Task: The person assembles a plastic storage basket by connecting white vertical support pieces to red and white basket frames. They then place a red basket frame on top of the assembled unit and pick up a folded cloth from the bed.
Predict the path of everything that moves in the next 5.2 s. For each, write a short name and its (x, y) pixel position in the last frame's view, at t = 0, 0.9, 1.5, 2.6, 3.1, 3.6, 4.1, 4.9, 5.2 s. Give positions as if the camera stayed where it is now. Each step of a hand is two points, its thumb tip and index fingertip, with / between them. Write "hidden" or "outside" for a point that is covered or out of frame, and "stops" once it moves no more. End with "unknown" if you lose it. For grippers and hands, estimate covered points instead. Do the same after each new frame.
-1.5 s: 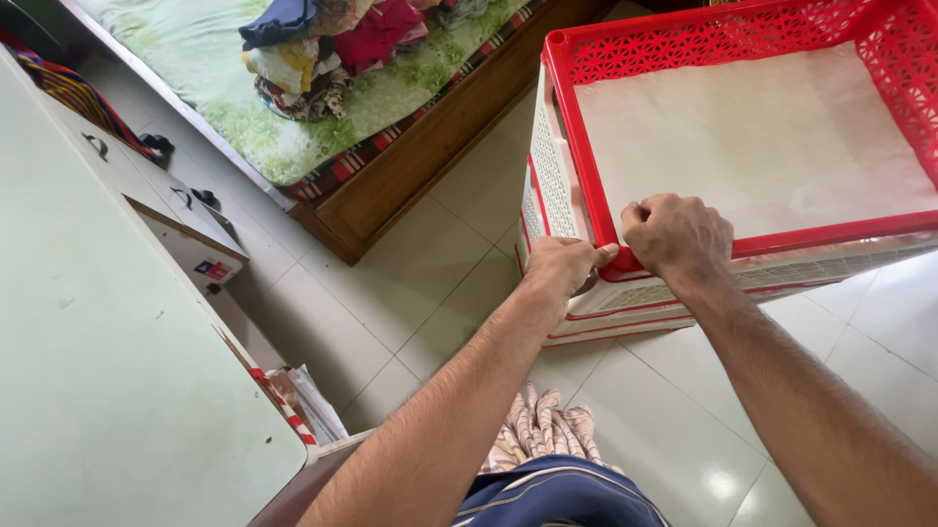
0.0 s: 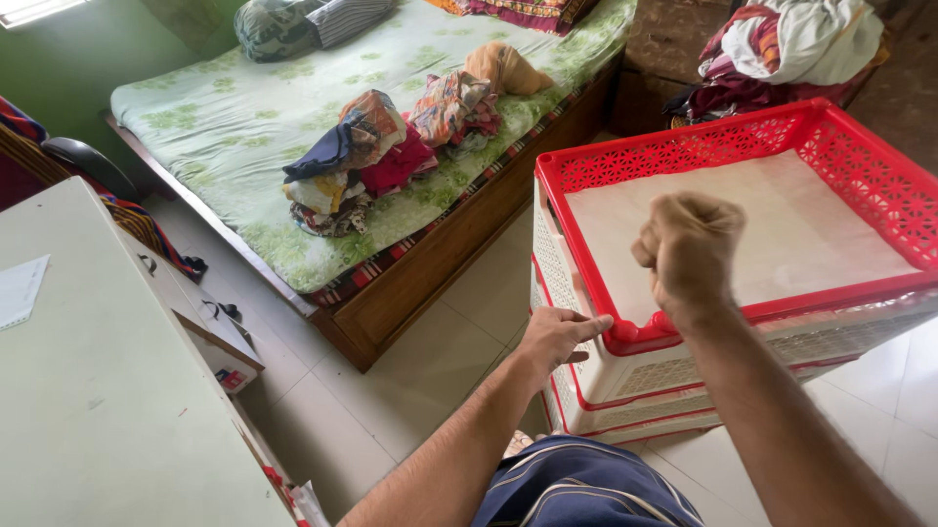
red and white plastic basket rack: (718, 263) (736, 269) (732, 263) (719, 270) (700, 259) (688, 254) (696, 268) (680, 273) (695, 276)
left hand: (603, 319)/(595, 331) (653, 367)/(607, 318) (626, 356)/(595, 321) (609, 355)/(578, 325) (592, 351)/(564, 325) (583, 359)/(557, 327) (558, 353)/(538, 322) (516, 327)/(501, 298) (516, 320)/(499, 306)
right hand: (655, 218)/(677, 253) (720, 231)/(736, 265) (676, 354)/(680, 332) (663, 305)/(687, 347) (593, 265)/(592, 310) (619, 262)/(619, 306) (651, 240)/(652, 278) (691, 330)/(728, 317) (624, 356)/(628, 341)

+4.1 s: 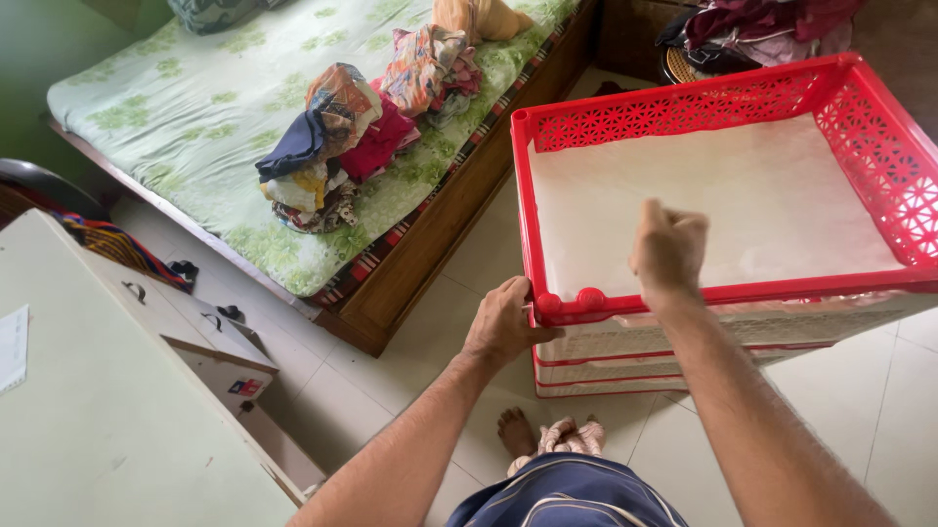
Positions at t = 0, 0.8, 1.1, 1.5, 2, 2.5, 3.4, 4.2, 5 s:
red and white plastic basket rack: (703, 227) (686, 236) (703, 236) (699, 230) (680, 218) (679, 217) (668, 217) (690, 206) (686, 222)
left hand: (558, 333)/(533, 301) (510, 309)/(490, 279) (509, 301)/(490, 287) (508, 298)/(499, 279) (508, 293)/(495, 282) (544, 302)/(498, 228) (557, 315)/(522, 280) (562, 305)/(520, 273) (626, 310)/(579, 266)
right hand: (651, 201)/(656, 245) (702, 302)/(744, 285) (629, 331)/(632, 313) (579, 307)/(574, 290) (573, 291)/(569, 292) (569, 309)/(578, 320) (556, 210)/(576, 243) (627, 205)/(643, 226) (713, 223)/(737, 258)

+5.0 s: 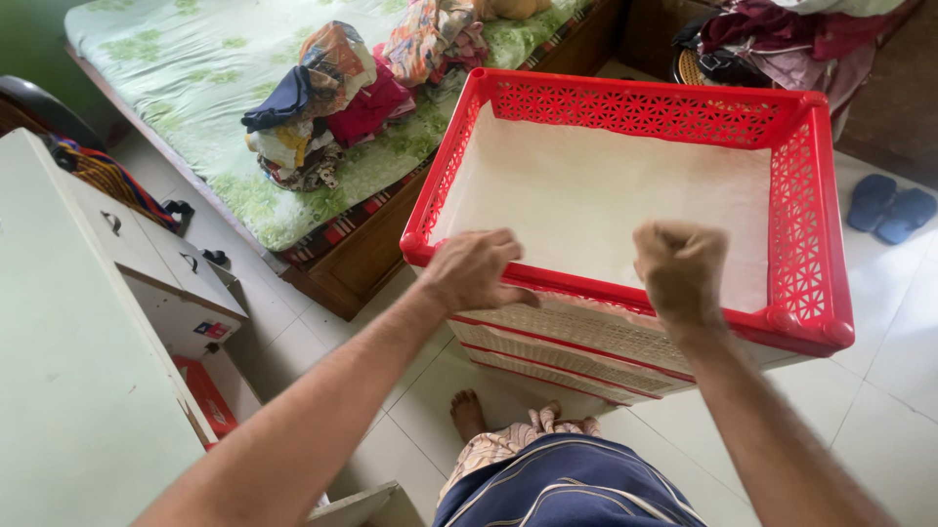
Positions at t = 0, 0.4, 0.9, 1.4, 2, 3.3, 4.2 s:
red and white plastic basket rack: (616, 234) (621, 231) (613, 226) (604, 222) (608, 219) (599, 223) (543, 204)
left hand: (543, 311)/(513, 263) (552, 291)/(513, 276) (527, 275)/(495, 261) (591, 323)/(580, 266) (687, 341)/(666, 313) (567, 280)/(553, 272) (446, 238)/(478, 214)
right hand: (637, 239)/(647, 276) (695, 228)/(718, 271) (694, 256)/(725, 293) (811, 276)/(835, 322) (752, 268)/(765, 308) (648, 226)/(655, 255) (595, 279)/(594, 305)

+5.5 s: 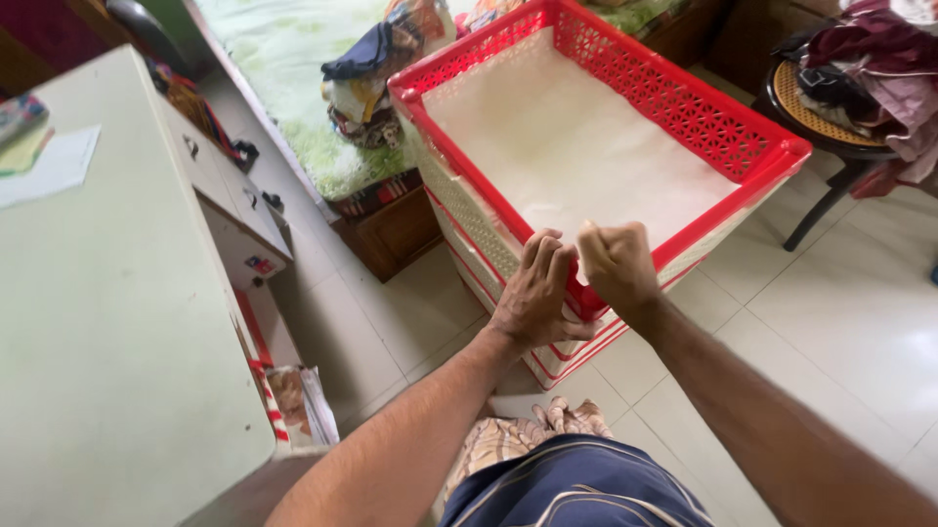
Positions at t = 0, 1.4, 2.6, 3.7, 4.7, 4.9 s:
red and white plastic basket rack: (564, 176) (574, 152) (538, 199) (522, 199) (487, 215) (505, 213)
left hand: (599, 331)/(579, 248) (580, 312)/(564, 239) (451, 331)/(450, 262) (541, 322)/(505, 316) (574, 336)/(568, 286) (638, 332)/(656, 280)
right hand: (599, 214)/(611, 258) (535, 238)/(569, 190) (534, 245)/(543, 254) (567, 177)/(639, 100) (641, 333)/(629, 300) (610, 346)/(624, 305)

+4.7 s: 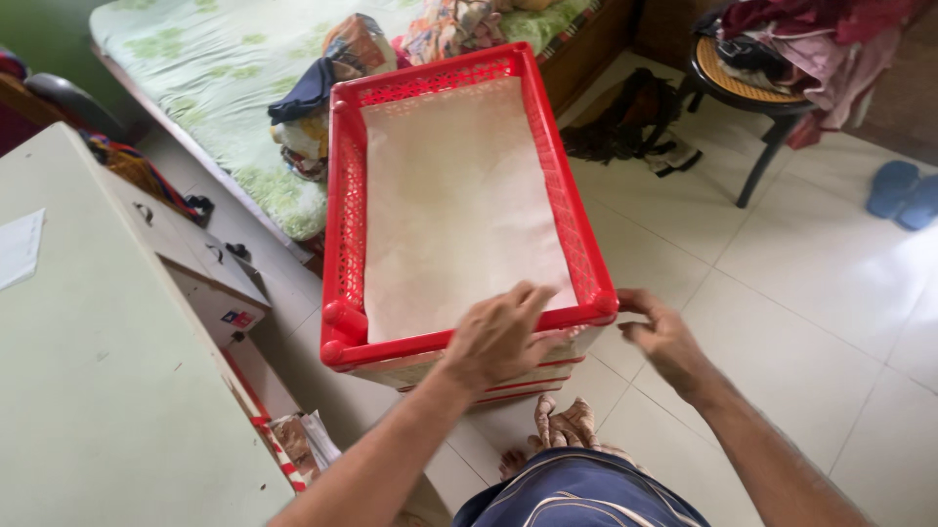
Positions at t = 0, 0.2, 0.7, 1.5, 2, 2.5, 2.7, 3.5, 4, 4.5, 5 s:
red and white plastic basket rack: (462, 234) (478, 229) (495, 214) (498, 208) (468, 218) (457, 222) (449, 220) (445, 224) (452, 222) (456, 228) (447, 234)
left hand: (564, 339)/(550, 291) (623, 325)/(632, 272) (622, 319)/(617, 269) (606, 259)/(592, 296) (583, 285)/(567, 295) (496, 299)/(488, 337) (494, 298)/(487, 337) (493, 299)/(484, 336) (490, 302)/(483, 336) (482, 304)/(468, 304) (425, 313)/(331, 346)
right hand: (625, 324)/(609, 294) (598, 341)/(605, 300) (605, 330)/(602, 304) (603, 331)/(596, 311) (616, 257)/(614, 249) (551, 256)/(578, 198) (548, 247)/(585, 188) (526, 238)/(565, 177) (532, 246)/(575, 166) (568, 261)/(613, 236) (558, 297)/(560, 315)

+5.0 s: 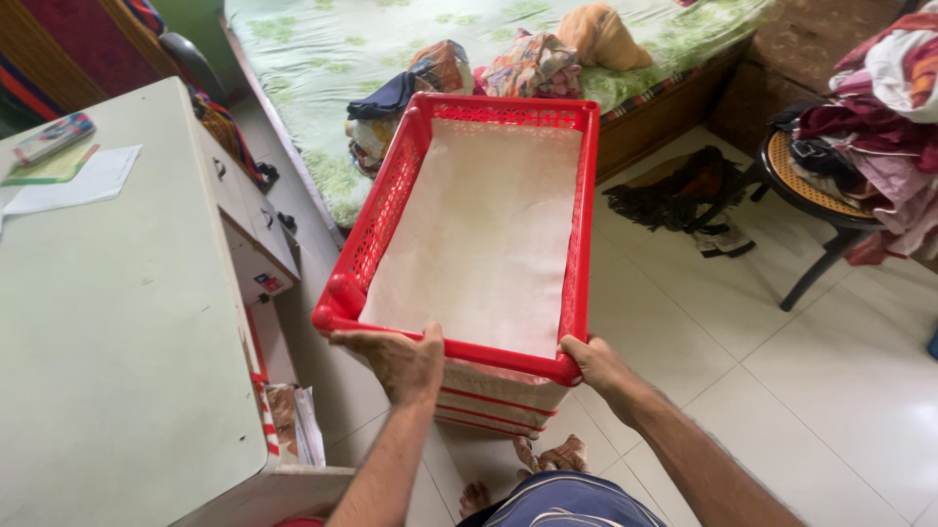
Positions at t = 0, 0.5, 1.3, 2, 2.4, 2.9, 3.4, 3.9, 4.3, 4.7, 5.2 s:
red and white plastic basket rack: (472, 256) (442, 254) (447, 248) (453, 250) (455, 243) (451, 249) (465, 249) (477, 258) (474, 268) (462, 263) (448, 250)
left hand: (432, 325)/(339, 333) (332, 294)/(316, 315) (449, 365)/(428, 363) (430, 354)/(433, 358) (436, 366)/(439, 365) (451, 355)/(437, 370) (454, 350)/(446, 365) (449, 353)/(445, 360) (439, 352)/(384, 351) (499, 320)/(472, 305) (546, 231)/(526, 209)
right hand: (562, 342)/(562, 360) (465, 389)/(465, 379) (457, 381)/(453, 375) (455, 351)/(451, 373) (452, 357)/(449, 376) (462, 377)/(459, 375) (468, 379)/(463, 371) (471, 378)/(467, 375) (483, 392)/(477, 383) (538, 368)/(539, 370) (579, 265)/(581, 281)

